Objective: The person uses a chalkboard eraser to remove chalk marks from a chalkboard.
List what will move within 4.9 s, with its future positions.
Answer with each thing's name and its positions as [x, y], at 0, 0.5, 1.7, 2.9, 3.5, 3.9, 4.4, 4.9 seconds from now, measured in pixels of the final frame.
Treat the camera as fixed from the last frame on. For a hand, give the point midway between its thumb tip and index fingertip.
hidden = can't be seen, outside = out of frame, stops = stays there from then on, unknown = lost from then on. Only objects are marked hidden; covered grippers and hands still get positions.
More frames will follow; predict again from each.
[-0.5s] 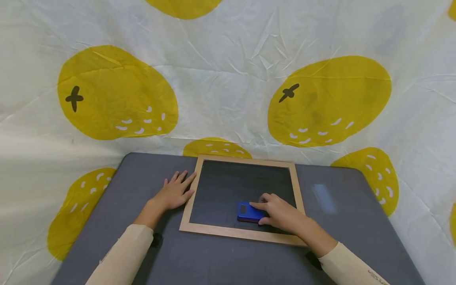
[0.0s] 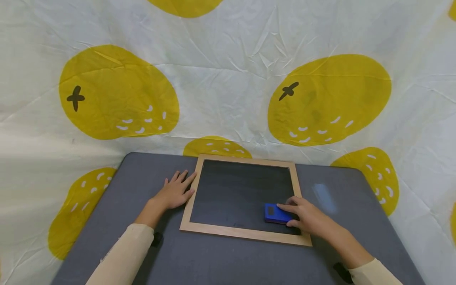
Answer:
blue chalkboard eraser: [277, 214] [276, 213] [221, 207] [203, 205] [206, 214] [224, 215] [253, 212] [276, 210]
right hand: [286, 216] [285, 216] [228, 211] [210, 207] [212, 215] [230, 216] [261, 213] [284, 211]

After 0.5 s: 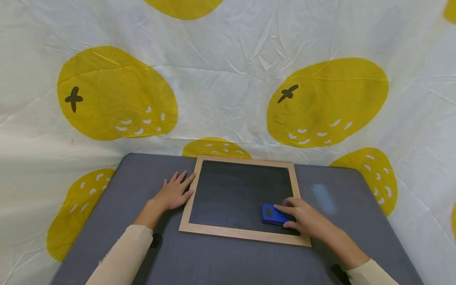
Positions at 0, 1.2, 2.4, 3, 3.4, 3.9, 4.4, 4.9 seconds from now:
blue chalkboard eraser: [275, 215] [220, 209] [202, 206] [205, 216] [223, 216] [252, 213] [274, 211] [277, 210]
right hand: [284, 217] [227, 212] [209, 209] [211, 217] [229, 217] [260, 214] [283, 213] [286, 212]

